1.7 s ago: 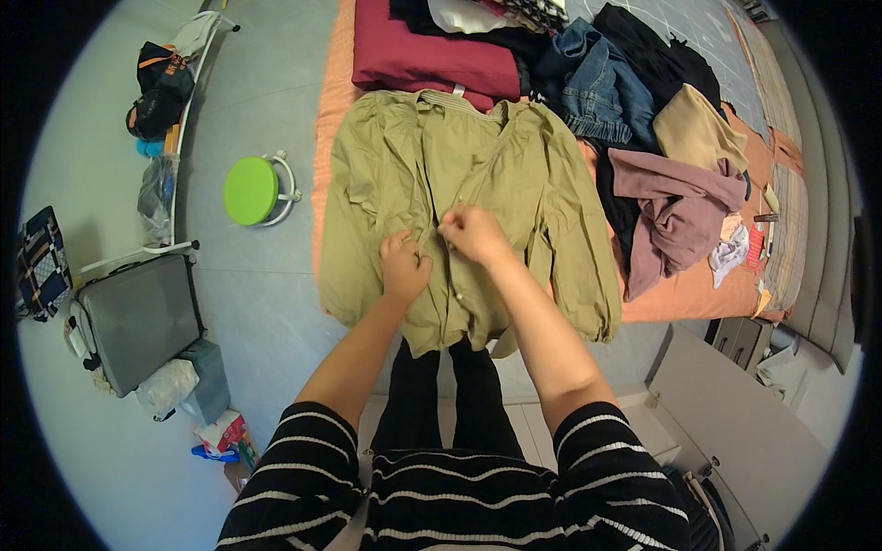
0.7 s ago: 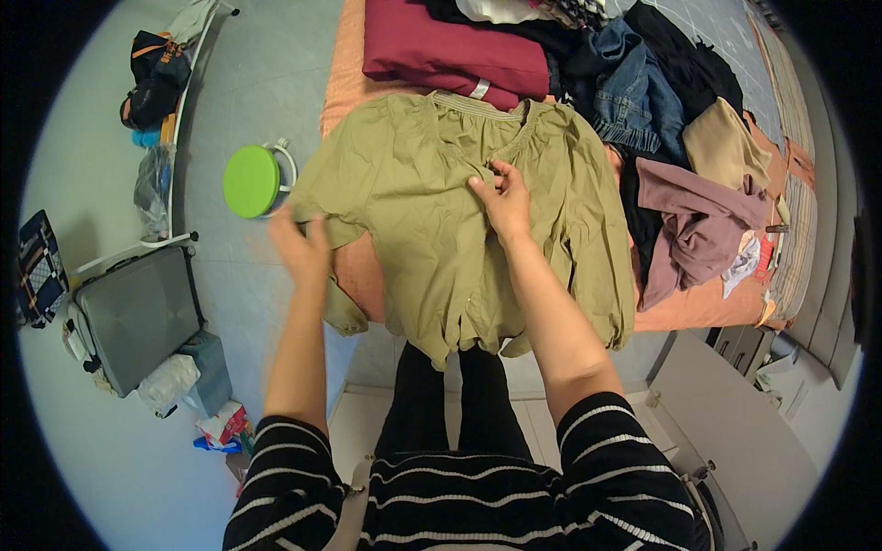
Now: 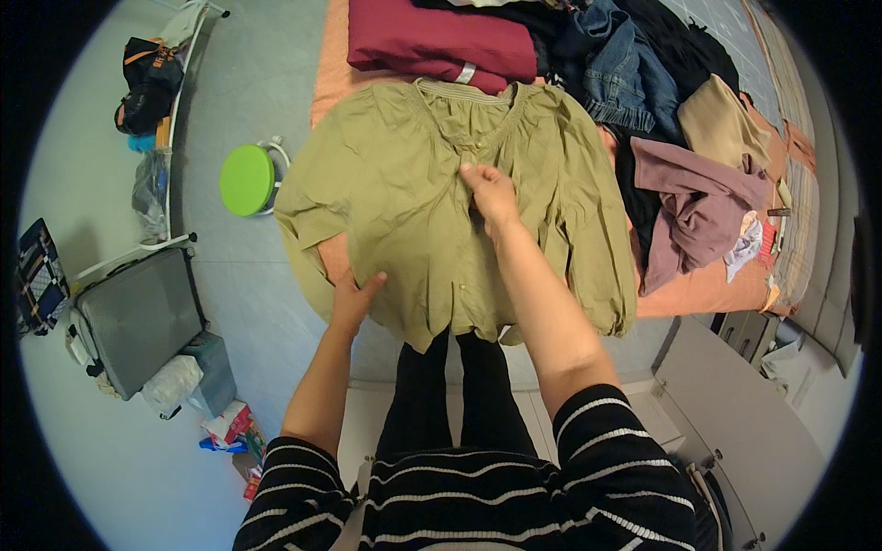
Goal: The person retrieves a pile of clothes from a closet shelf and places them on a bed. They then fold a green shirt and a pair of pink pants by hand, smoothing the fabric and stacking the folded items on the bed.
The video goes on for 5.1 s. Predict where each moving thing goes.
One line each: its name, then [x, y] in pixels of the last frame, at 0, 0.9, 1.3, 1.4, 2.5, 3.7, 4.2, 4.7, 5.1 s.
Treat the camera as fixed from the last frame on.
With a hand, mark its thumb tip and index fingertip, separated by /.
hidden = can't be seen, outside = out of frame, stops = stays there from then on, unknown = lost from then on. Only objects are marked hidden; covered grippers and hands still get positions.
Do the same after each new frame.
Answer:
olive green shirt: [455, 207] [463, 214] [482, 215] [490, 211] [488, 211] [472, 211] [468, 213] [467, 216] [458, 216]
left hand: [384, 276]/[378, 265] [441, 210]/[439, 177] [482, 153]/[480, 129] [493, 121]/[495, 100] [482, 120]/[481, 103] [437, 314]/[442, 312] [439, 342]/[438, 338] [427, 346]/[428, 343] [385, 322]/[403, 313]
right hand: [464, 167]/[461, 173] [446, 271]/[443, 268] [509, 343]/[508, 342] [587, 264]/[595, 255] [625, 265]/[633, 264] [560, 336]/[562, 326] [519, 304]/[550, 292] [575, 330]/[574, 329] [484, 317]/[494, 317]

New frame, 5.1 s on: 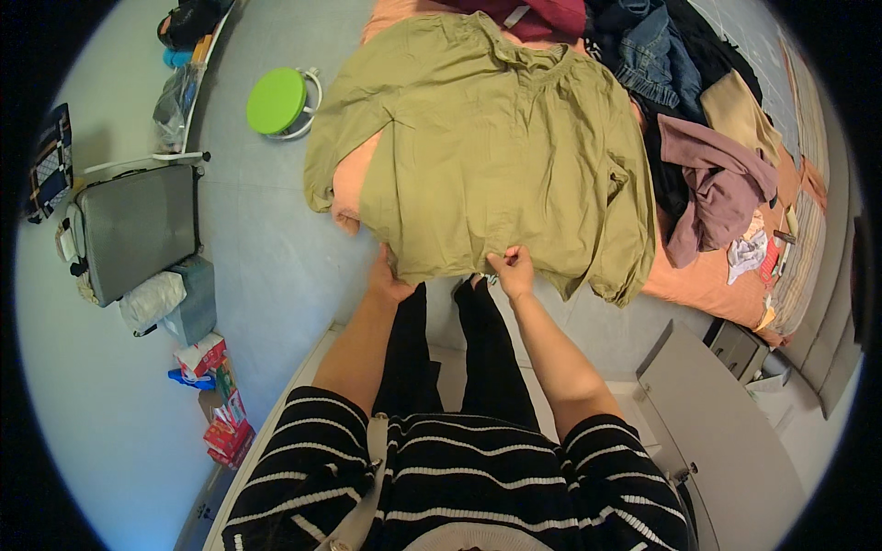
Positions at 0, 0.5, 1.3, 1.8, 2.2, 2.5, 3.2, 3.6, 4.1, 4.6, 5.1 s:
olive green shirt: [482, 152] [471, 153] [475, 139] [492, 136] [491, 133] [496, 120] [497, 120] [504, 115] [512, 128] [530, 148] [539, 160]
left hand: [390, 244]/[409, 240] [343, 265]/[358, 250] [404, 184]/[390, 141] [448, 168]/[443, 134] [446, 153]/[441, 122] [472, 30]/[457, 30] [492, 104]/[499, 75] [505, 73]/[501, 62] [521, 113]/[531, 89] [516, 117]/[526, 87] [561, 121]/[572, 89]
right hand: [491, 256]/[501, 258] [469, 247]/[485, 243] [505, 204]/[521, 194] [535, 86]/[537, 78] [558, 62]/[561, 56] [572, 61]/[579, 57] [542, 102]/[535, 83] [519, 85]/[522, 81] [481, 175]/[499, 142] [548, 192]/[565, 165] [622, 278]/[631, 282]

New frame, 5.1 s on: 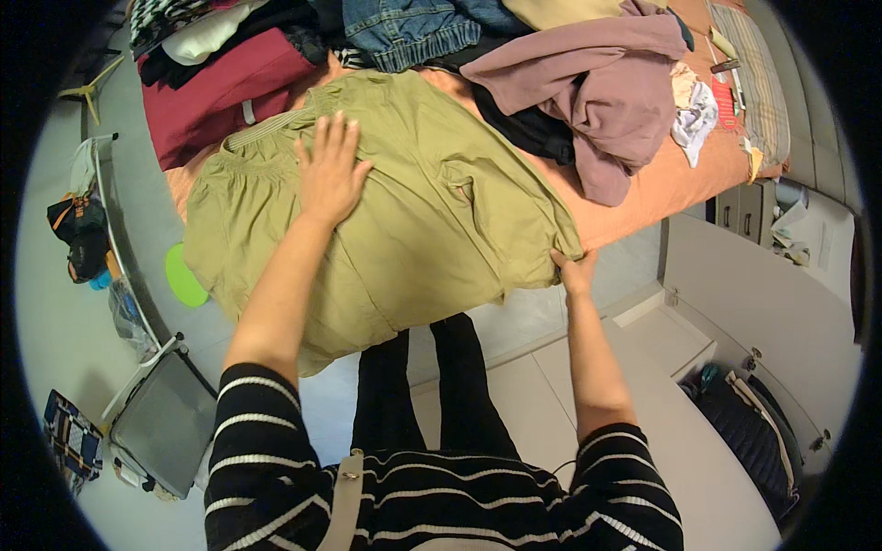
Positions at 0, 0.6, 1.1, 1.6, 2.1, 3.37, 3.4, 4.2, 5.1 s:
olive green shirt: [383, 214] [386, 211] [387, 218] [344, 221] [300, 240] [307, 231] [304, 232] [290, 230] [327, 222]
right hand: [560, 248]/[574, 242] [696, 206]/[703, 211] [675, 290]/[681, 290] [571, 373]/[591, 313] [289, 398]/[260, 358] [389, 174]/[398, 125] [387, 179]/[396, 130] [252, 280]/[247, 240] [430, 156]/[466, 135]

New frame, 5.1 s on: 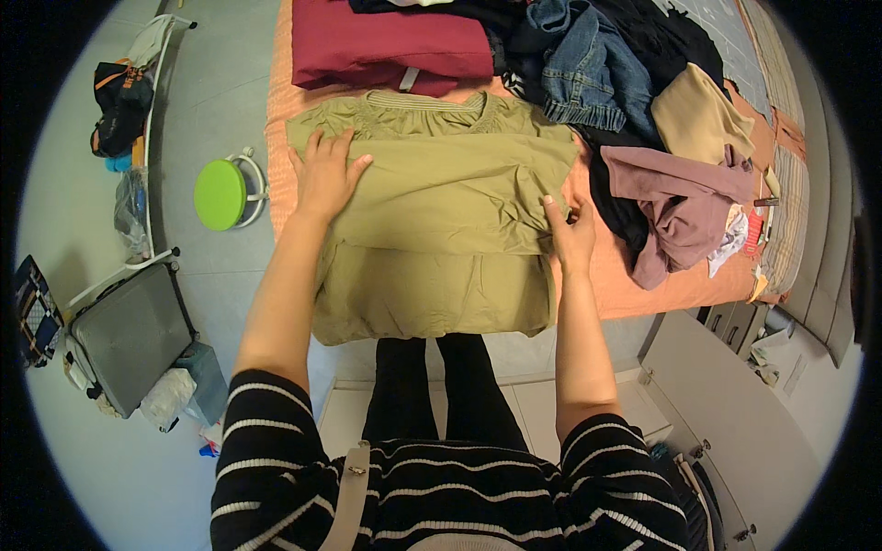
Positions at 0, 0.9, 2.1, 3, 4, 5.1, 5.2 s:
olive green shirt: [438, 214] [428, 210] [432, 238] [426, 263] [437, 193] [427, 196] [426, 195]
left hand: [362, 159]/[347, 133] [380, 222]/[366, 177] [341, 368]/[340, 352] [330, 387]/[332, 379] [308, 203]/[285, 184] [315, 191]/[317, 188] [317, 197]/[321, 189]
right hand: [548, 201]/[575, 195] [521, 193]/[545, 161] [535, 353]/[534, 340] [537, 373]/[539, 374] [554, 201]/[571, 182] [568, 198]/[573, 204] [556, 195]/[556, 193]

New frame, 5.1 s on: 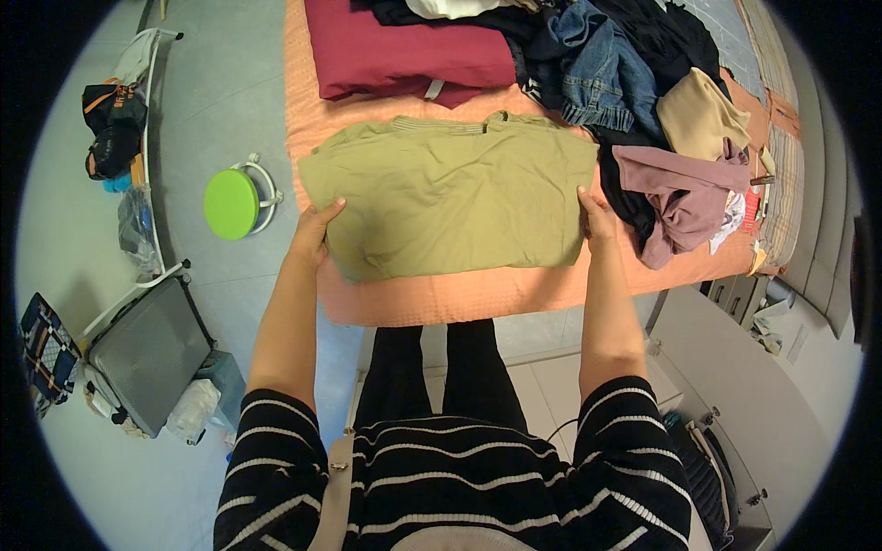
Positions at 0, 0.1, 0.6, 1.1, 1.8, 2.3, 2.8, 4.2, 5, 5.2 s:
olive green shirt: [451, 197] [450, 197] [489, 237] [429, 240] [440, 237] [426, 239] [427, 238] [457, 223] [467, 228] [467, 222]
left hand: [343, 201]/[341, 197] [347, 207]/[347, 198] [381, 250]/[383, 234] [347, 241]/[373, 233] [456, 163]/[444, 155] [427, 265]/[441, 228] [440, 290]/[429, 243] [402, 230]/[385, 219] [461, 191]/[461, 150] [462, 210]/[462, 170]
right hand: [578, 190]/[583, 193] [569, 188]/[566, 185] [603, 229]/[600, 211] [379, 353]/[377, 291] [433, 306]/[444, 271] [412, 378]/[404, 358] [475, 278]/[483, 254] [485, 230]/[502, 214] [475, 192]/[490, 152] [473, 236]/[485, 193]

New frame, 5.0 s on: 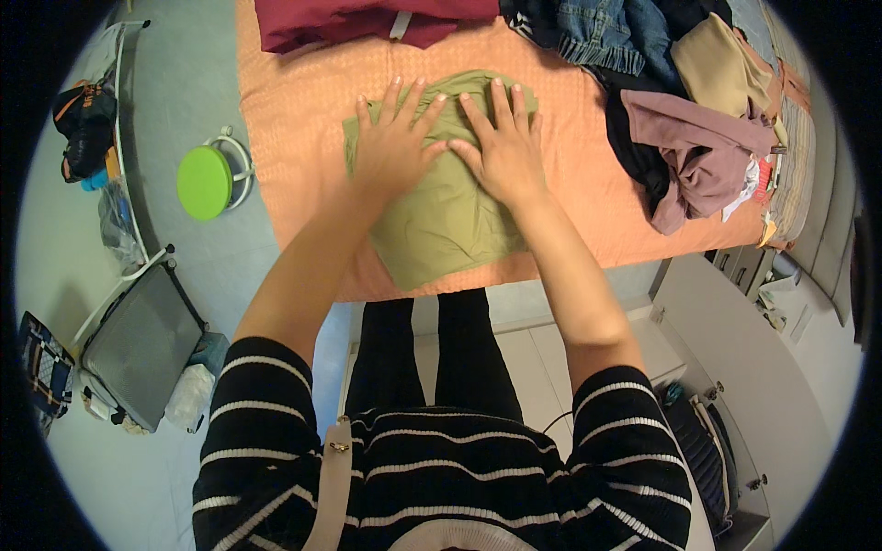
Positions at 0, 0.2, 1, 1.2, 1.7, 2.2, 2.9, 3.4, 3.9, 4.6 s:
olive green shirt: [448, 186] [448, 178] [452, 184] [454, 191] [462, 195] [472, 194] [459, 192] [455, 188] [459, 245] hidden
left hand: [441, 143]/[438, 95] [443, 164]/[440, 118] [418, 278]/[390, 246] [412, 274]/[384, 239] [482, 138]/[472, 104] [410, 302]/[410, 302] [459, 197]/[464, 151] [388, 204]/[358, 182] [414, 298]/[396, 238] unknown
right hand: [457, 143]/[473, 96] [456, 195]/[468, 144] [523, 228]/[527, 240] [523, 227]/[537, 225] [544, 155]/[570, 148] [523, 235]/[490, 191] [480, 187]/[507, 142] [519, 204]/[558, 186] [502, 289]/[497, 252] unknown

